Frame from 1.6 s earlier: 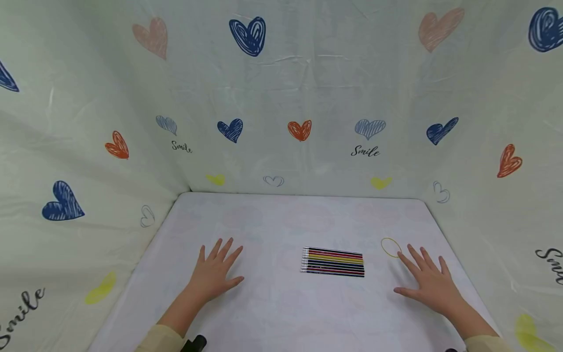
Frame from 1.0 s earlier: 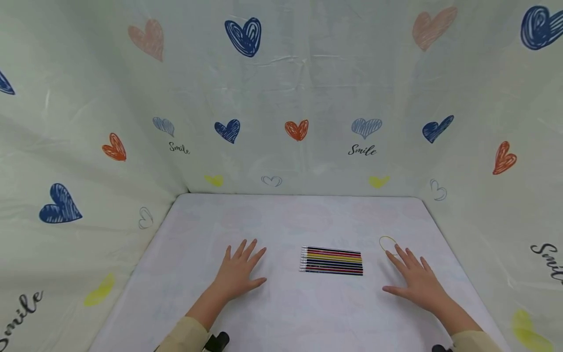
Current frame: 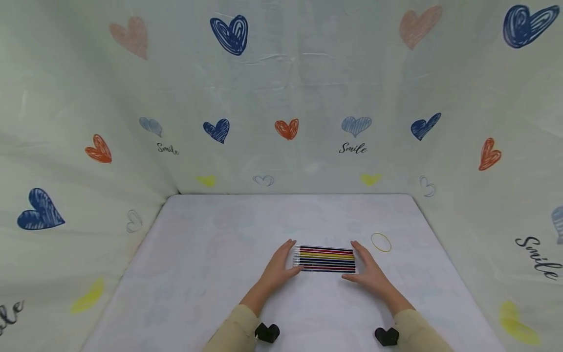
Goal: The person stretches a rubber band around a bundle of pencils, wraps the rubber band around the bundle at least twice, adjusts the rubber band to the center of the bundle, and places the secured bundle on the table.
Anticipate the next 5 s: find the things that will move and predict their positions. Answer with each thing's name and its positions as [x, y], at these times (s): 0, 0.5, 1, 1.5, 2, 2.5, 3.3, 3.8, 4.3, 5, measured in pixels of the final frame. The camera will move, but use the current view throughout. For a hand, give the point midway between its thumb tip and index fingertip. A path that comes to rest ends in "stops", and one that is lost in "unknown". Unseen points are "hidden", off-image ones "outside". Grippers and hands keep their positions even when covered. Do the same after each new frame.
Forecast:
left hand: [296, 257] [306, 255] [312, 253] [311, 256] [307, 253] [307, 246] [310, 254] [315, 263] [315, 268] [314, 272]
right hand: [345, 261] [336, 259] [333, 257] [333, 258] [334, 256] [334, 249] [332, 256] [330, 262] [328, 266] [328, 271]

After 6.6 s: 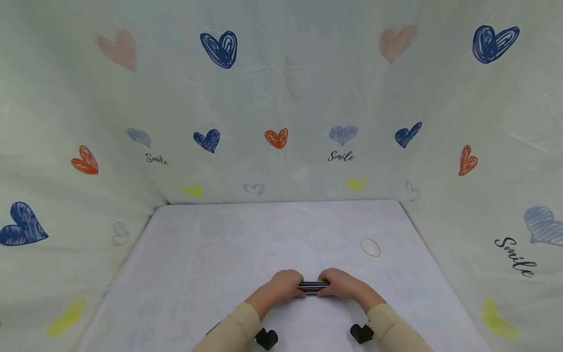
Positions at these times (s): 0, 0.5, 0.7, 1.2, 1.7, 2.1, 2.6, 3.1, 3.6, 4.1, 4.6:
bundle of pencils: [313, 287] [301, 277] [295, 271] [289, 267] [287, 264] [290, 258] [290, 257] [294, 256] [297, 261] [295, 264] [283, 267]
left hand: [298, 298] [288, 290] [283, 287] [279, 286] [278, 281] [275, 275] [277, 270] [281, 269] [284, 275] [281, 273] [270, 278]
right hand: [317, 296] [307, 288] [301, 283] [296, 277] [297, 270] [302, 255] [302, 248] [304, 249] [307, 252] [309, 259] [340, 260]

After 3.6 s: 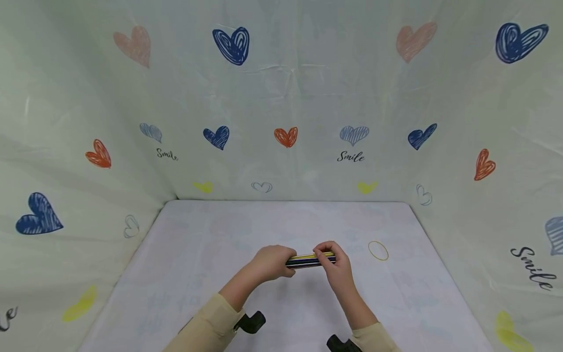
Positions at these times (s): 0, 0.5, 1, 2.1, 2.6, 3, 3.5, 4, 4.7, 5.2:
bundle of pencils: [303, 261] [301, 264] [289, 266] [283, 277] [283, 278] [284, 279] [284, 280] [283, 276] [276, 258] [281, 262]
yellow rubber band: [378, 250] [378, 250] [378, 250] [378, 250] [379, 251] [375, 255] [363, 265] [342, 262] [324, 253] [308, 260]
left hand: [289, 274] [286, 272] [275, 276] [268, 287] unknown
right hand: [314, 253] [315, 260] [346, 262] [382, 262] [382, 262] [374, 259] [359, 257] [336, 256] [317, 256] [299, 260]

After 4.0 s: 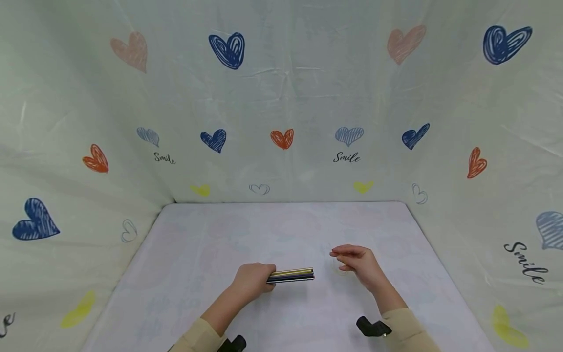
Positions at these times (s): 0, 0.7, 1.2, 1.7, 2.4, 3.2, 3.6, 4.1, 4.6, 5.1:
bundle of pencils: [281, 277] [274, 259] [279, 262] [280, 263] [278, 252] [283, 262] [293, 279] [285, 258] [281, 249] [286, 260]
yellow rubber band: [340, 261] [321, 251] [305, 258] [309, 263] [306, 257] [307, 260] [312, 266] [317, 262] [318, 252] [321, 254]
left hand: [268, 288] [262, 271] [266, 275] [268, 275] [265, 265] [274, 277] [283, 292] [278, 275] [275, 265] [276, 271]
right hand: [333, 256] [314, 256] [296, 260] [300, 266] [299, 275] [298, 277] [302, 264] [309, 273] [327, 255] [322, 253]

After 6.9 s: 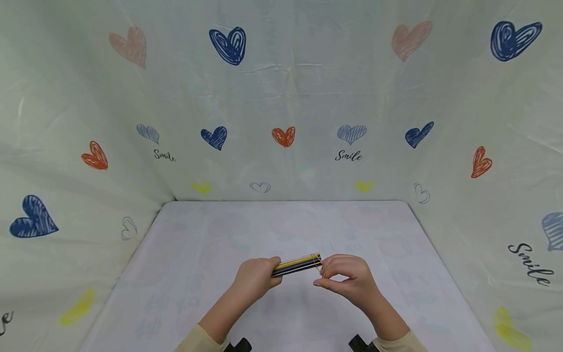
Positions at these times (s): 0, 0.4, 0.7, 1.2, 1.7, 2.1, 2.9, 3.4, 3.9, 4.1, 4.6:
bundle of pencils: [287, 267] [288, 268] [286, 268] [290, 269] [291, 271] [298, 274] [292, 261] [296, 268] [292, 279] [294, 280] [285, 271]
yellow rubber band: [317, 267] [317, 269] [315, 268] [318, 266] [318, 269] [315, 273] [324, 259] [326, 266] [322, 280] [322, 280] [314, 270]
left hand: [275, 280] [275, 281] [273, 279] [276, 280] [277, 284] [287, 287] [283, 274] [282, 278] [278, 283] [279, 285] [268, 275]
right hand: [318, 287] [320, 287] [317, 292] [318, 298] [305, 295] [295, 303] [326, 263] [322, 260] [316, 283] [318, 284] [315, 275]

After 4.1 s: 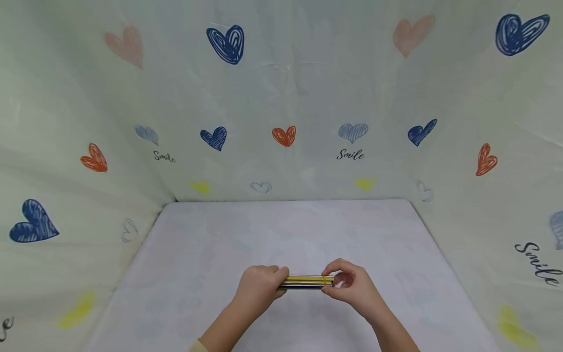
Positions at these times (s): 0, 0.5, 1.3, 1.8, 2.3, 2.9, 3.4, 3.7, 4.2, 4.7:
bundle of pencils: [296, 282] [286, 273] [289, 267] [289, 268] [290, 270] [286, 270] [291, 274] [291, 275] [296, 277] [291, 276]
yellow rubber band: [324, 282] [316, 272] [324, 265] [321, 264] [326, 267] [320, 266] [324, 269] stops
left hand: [280, 287] [269, 277] [267, 268] [270, 274] [269, 275] [266, 269] [273, 280] [273, 284] [277, 285] [270, 285]
right hand: [320, 286] [317, 276] [323, 269] [320, 265] [326, 269] [322, 269] [324, 271] [323, 274] [316, 279] [326, 275]

